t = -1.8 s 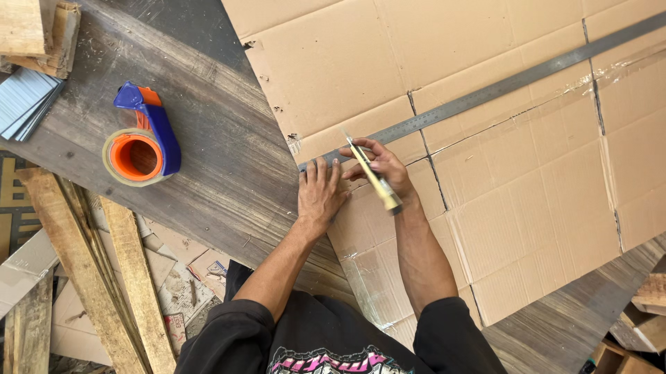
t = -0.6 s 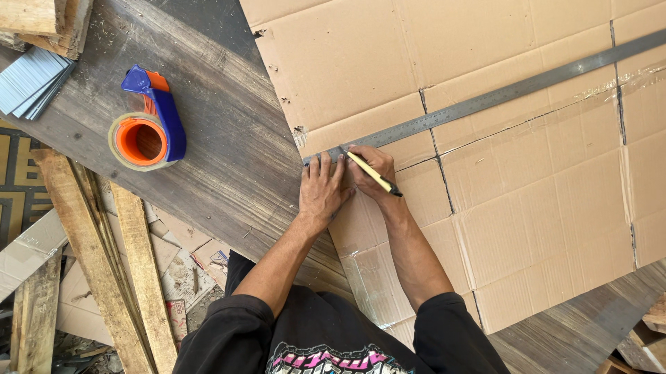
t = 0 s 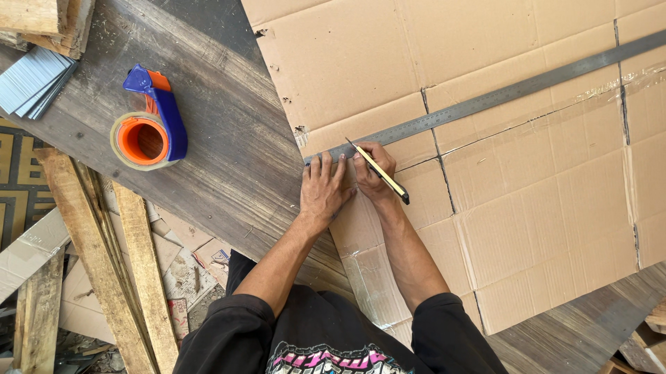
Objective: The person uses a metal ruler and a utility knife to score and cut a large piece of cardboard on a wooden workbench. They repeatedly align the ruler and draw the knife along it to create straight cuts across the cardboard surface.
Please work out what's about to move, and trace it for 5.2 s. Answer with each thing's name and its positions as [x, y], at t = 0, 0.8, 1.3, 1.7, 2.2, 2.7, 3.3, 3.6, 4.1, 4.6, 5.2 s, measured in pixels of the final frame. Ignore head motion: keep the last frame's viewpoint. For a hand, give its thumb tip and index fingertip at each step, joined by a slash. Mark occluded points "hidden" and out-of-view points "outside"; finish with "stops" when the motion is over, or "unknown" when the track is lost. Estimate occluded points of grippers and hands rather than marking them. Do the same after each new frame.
yellow and black utility knife: [380, 172] [371, 173] [372, 175] [369, 176] [365, 164] [358, 133] [397, 135] [383, 150] [351, 142] [358, 138] [359, 136]
long metal ruler: [487, 101] [487, 102] [487, 101] [487, 102] [486, 101] [486, 102] [489, 101] [483, 103] [476, 106] stops
right hand: [360, 151]/[358, 147] [353, 154]/[349, 150] [353, 155]/[349, 151] [351, 155]/[348, 151] [348, 150]/[346, 147] [345, 140]/[343, 139] [360, 138]/[362, 114] [378, 152]/[365, 125] [354, 136]/[350, 112] [338, 146]/[327, 148] [333, 144]/[329, 146]

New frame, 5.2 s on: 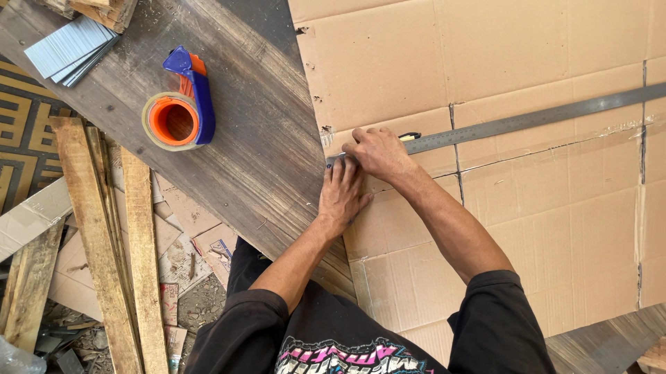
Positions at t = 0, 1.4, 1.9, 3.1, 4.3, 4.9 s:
yellow and black utility knife: [380, 145] [395, 144] [405, 141] [417, 139] [395, 162] [394, 171]
long metal ruler: [497, 127] [503, 127] [501, 127] [504, 128] [518, 127] [514, 129]
right hand: [354, 150]/[349, 151] [369, 155]/[366, 151] [378, 149]/[372, 150] [391, 146]/[385, 147] [390, 164]/[388, 151] [391, 174]/[394, 136]

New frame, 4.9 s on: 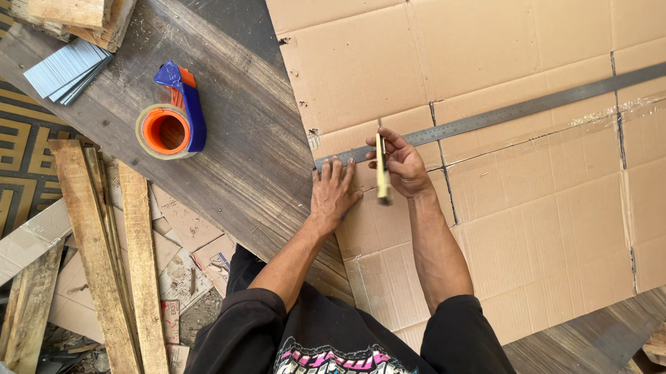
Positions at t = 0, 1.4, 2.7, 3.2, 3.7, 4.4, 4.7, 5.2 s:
yellow and black utility knife: [382, 164] [378, 173] [376, 175] [372, 170] [374, 153] [374, 138] [391, 166] [384, 164]
long metal ruler: [493, 117] [484, 117] [485, 117] [489, 116] [489, 116] [492, 114] [498, 112] [511, 116]
right hand: [380, 167]/[380, 130] [360, 158]/[357, 150] [358, 160]/[356, 154] [357, 156]/[356, 151] [358, 150]/[354, 146] [358, 143]/[353, 143] [369, 145]/[371, 134] [368, 161]/[376, 139]

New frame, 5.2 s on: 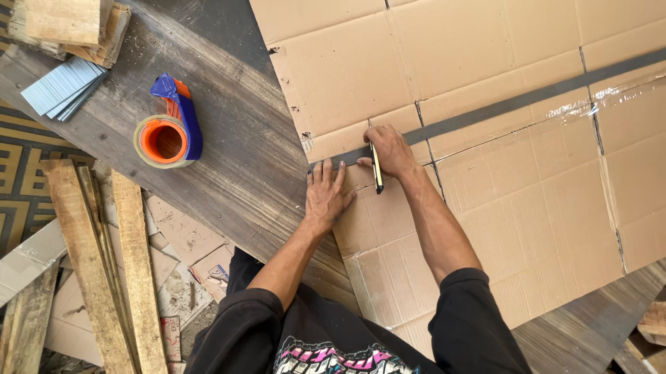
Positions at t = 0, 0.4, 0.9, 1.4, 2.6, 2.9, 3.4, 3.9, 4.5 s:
yellow and black utility knife: [376, 163] [376, 180] [383, 183] [365, 200] [340, 214] stops
long metal ruler: [491, 110] [512, 145] [519, 158] [475, 253] [406, 302] [408, 300] [408, 296] stops
left hand: [353, 195]/[342, 165] [362, 208]/[356, 177] [377, 214]/[370, 178] [353, 221]/[357, 182] [334, 216]/[349, 180] stops
right hand: [361, 161]/[366, 140] [369, 168]/[384, 166] [383, 167]/[398, 166] [370, 185]/[384, 191] [351, 196]/[357, 195] stops

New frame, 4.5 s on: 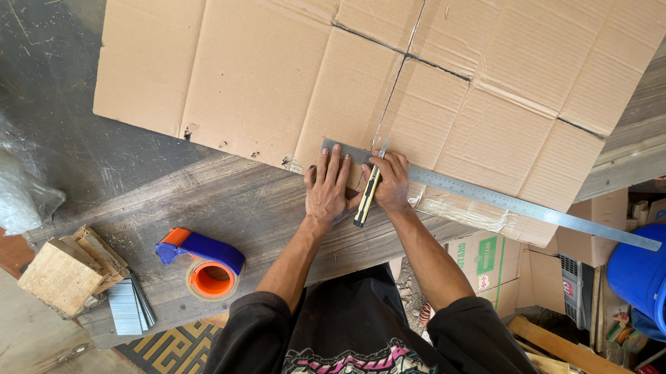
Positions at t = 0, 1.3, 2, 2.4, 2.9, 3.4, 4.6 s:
yellow and black utility knife: [369, 189] [413, 187] [405, 197] [404, 199] [405, 200] [408, 199] [413, 187]
long metal ruler: [490, 196] [503, 202] [504, 202] [504, 203] [506, 206] [508, 208] [511, 214]
right hand: [363, 164]/[370, 160] [399, 176]/[411, 161] [396, 176]/[404, 174] [397, 177]/[405, 175] [399, 177]/[405, 176] [400, 177]/[406, 174] [424, 176]/[409, 163]

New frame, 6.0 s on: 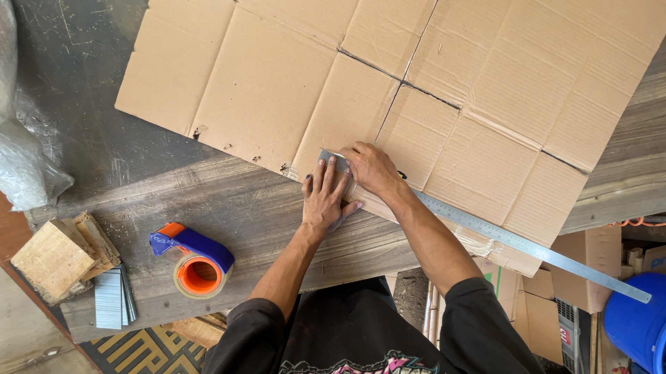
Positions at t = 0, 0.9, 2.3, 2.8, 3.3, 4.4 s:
yellow and black utility knife: [369, 164] [369, 163] [386, 174] [400, 178] [417, 190] [411, 202]
long metal ruler: [483, 228] [484, 230] [484, 231] [485, 233] [486, 235] [491, 240]
right hand: [349, 163]/[342, 154] [349, 164]/[345, 160] [370, 171]/[361, 168] [381, 177]/[372, 173] [396, 183]/[388, 178] [388, 208]/[401, 191]

